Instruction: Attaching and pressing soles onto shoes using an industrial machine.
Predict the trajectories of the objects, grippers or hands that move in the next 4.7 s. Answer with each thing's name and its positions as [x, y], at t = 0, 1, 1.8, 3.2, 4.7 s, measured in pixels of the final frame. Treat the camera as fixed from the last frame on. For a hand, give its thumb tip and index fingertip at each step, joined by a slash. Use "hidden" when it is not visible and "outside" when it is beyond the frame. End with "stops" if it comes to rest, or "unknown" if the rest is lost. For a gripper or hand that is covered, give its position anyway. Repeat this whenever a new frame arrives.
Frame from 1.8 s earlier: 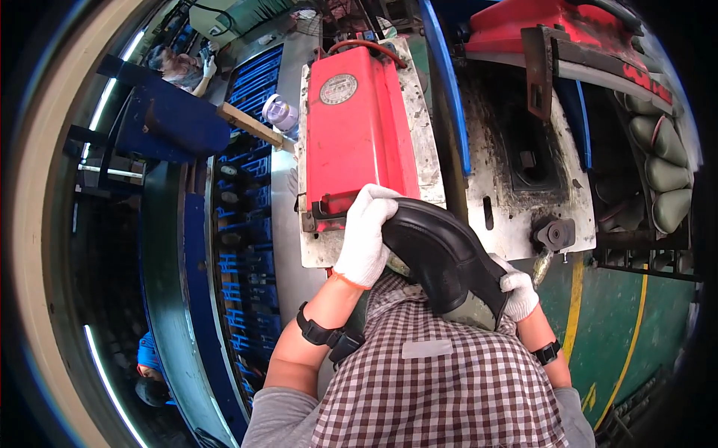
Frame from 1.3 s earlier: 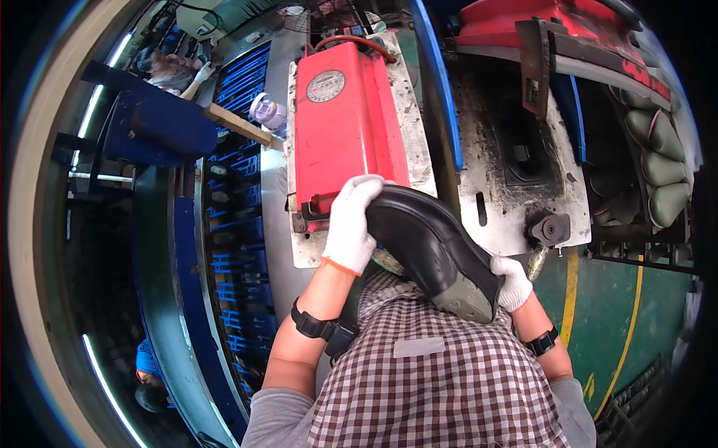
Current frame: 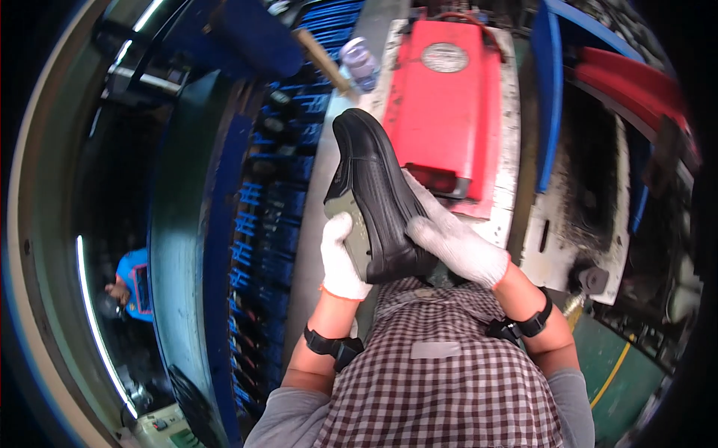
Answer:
black shoe on green last: [376, 199] [270, 205] [278, 201] hidden hidden
black shoe on green last: hidden hidden [259, 251] [520, 205] hidden
red press lid with blue hood: [628, 90] [628, 90] [628, 90] [628, 90] [619, 163]
press latch with brass lever: [588, 287] [588, 287] [588, 287] [588, 287] [571, 287]
left hand: [344, 216]/[369, 184] [263, 193]/[262, 203] [246, 272]/[262, 270] [480, 241]/[451, 165] [596, 251]/[619, 246]
right hand: [406, 227]/[405, 175] [456, 257]/[447, 235] [474, 257]/[465, 232] [536, 263]/[538, 201] [556, 306]/[550, 300]

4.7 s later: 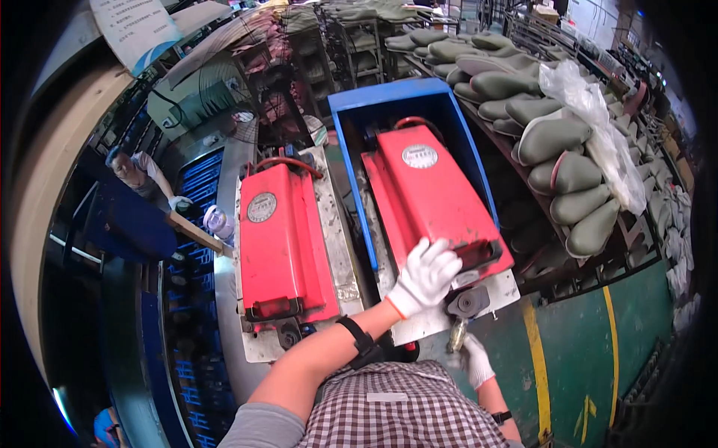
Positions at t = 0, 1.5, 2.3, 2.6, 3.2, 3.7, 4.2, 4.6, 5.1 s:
press latch with brass lever: [466, 314] [472, 299] [471, 298] [471, 298] [470, 299] [470, 299] [474, 299] stops
left hand: [447, 280]/[458, 262] [315, 312]/[298, 308] stops
right hand: [465, 335]/[457, 335] [494, 277]/[495, 277] [492, 274]/[499, 281] [492, 274]/[499, 282] [492, 275]/[500, 280] [494, 273]/[501, 280] stops

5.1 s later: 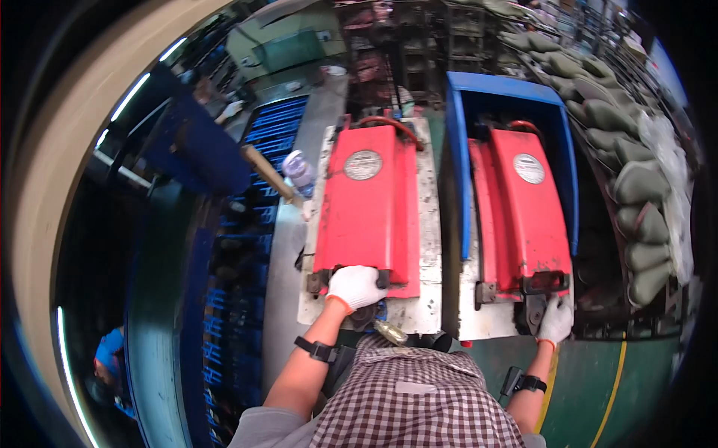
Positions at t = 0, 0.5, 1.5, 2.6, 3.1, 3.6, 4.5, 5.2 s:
red press lid: [367, 207] [367, 207] [367, 207] [367, 207] [367, 207] [367, 207] [362, 209] [352, 210]
press latch with brass lever: [376, 325] [376, 325] [376, 325] [376, 325] [376, 325] [376, 325] [369, 323] [352, 326]
left hand: [388, 292]/[369, 285] [379, 293]/[365, 287] [384, 293]/[366, 285] [386, 294]/[367, 288] [386, 294]/[366, 287] [385, 294]/[367, 287] [388, 293]/[369, 287] [378, 276]/[359, 268]

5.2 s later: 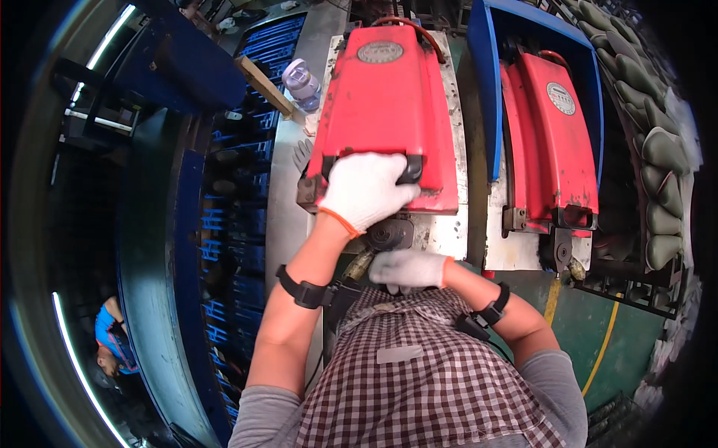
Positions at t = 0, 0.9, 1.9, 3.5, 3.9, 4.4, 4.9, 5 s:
black shoe on green last: hidden [418, 186] [361, 226] [229, 212] [229, 212] hidden hidden hidden
black shoe on green last: hidden hidden hidden [233, 255] [234, 264] [274, 168] [372, 129] [370, 128]
red press lid: [384, 112] [384, 77] stops
left hand: [415, 190]/[391, 179] [324, 188]/[315, 162] [287, 214]/[315, 190] [210, 262]/[216, 266] [237, 284]/[239, 269] [298, 225]/[292, 190] [235, 126]/[175, 61] [266, 78]/[217, 1]
right hand: [372, 274]/[378, 279] [475, 216]/[446, 186] [421, 246]/[395, 220] [370, 234]/[369, 226] [369, 233]/[369, 225] [342, 210]/[347, 168] [371, 155]/[392, 120] [367, 155]/[390, 121]

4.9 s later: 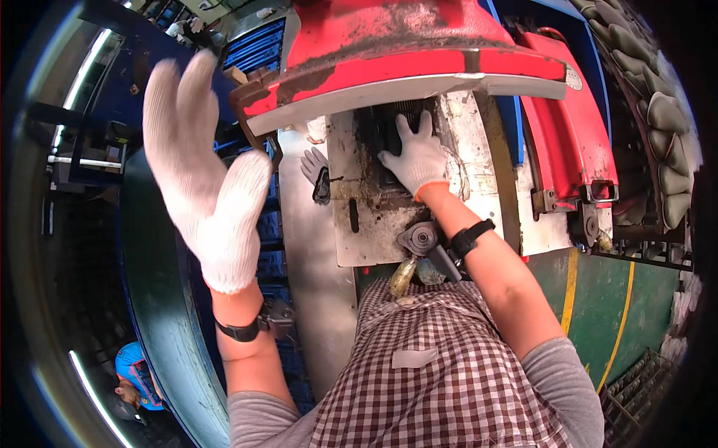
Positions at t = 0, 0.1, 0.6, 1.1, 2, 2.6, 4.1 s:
black shoe on green last: [408, 129] [405, 128] [424, 169] hidden hidden hidden hidden
red press lid: [398, 56] [398, 56] [401, 99] [398, 111] [415, 109] stops
red press lid with blue hood: [570, 123] [570, 123] [570, 123] [570, 123] [570, 123] [573, 117] [627, 84]
press latch with brass lever: [414, 252] [414, 252] [414, 252] [418, 254] [470, 232] stops
press latch with brass lever: [595, 230] [595, 230] [595, 230] [595, 230] [583, 224] [574, 236] [593, 229]
left hand: [266, 146]/[160, 70] [309, 73]/outside [458, 69]/[426, 70] [446, 208]/[422, 201] [443, 200]/[422, 200] [586, 225]/[598, 204] [560, 242]/[535, 166]
right hand: [388, 155]/[403, 115] [383, 156]/[401, 117] [454, 246]/[448, 251] [411, 274]/[385, 276] [603, 208]/[602, 205] [565, 267]/[569, 261] [556, 254]/[521, 237]

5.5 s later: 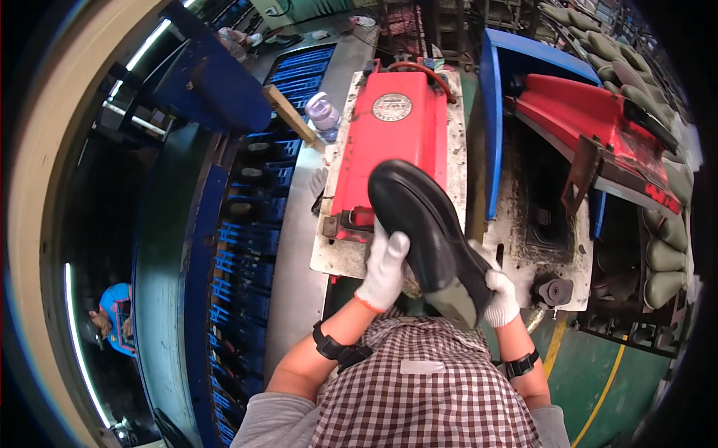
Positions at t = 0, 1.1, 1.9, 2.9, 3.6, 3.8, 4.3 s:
black shoe on green last: [432, 237] [253, 252] [252, 231] [252, 231] [252, 231] hidden hidden
black shoe on green last: hidden hidden hidden [240, 287] [259, 309] [299, 303] [468, 234]
left hand: [400, 237]/[390, 193] [237, 241]/[245, 243] [327, 286]/[302, 264] [224, 298]/[241, 303] [257, 317]/[251, 315] [284, 306]/[297, 290] [445, 255]/[429, 220]
right hand: [490, 275]/[466, 244] [449, 289]/[439, 272] [446, 284]/[452, 264] [454, 282]/[459, 268] [448, 284]/[453, 275] [440, 284]/[449, 275] [483, 282]/[491, 234]

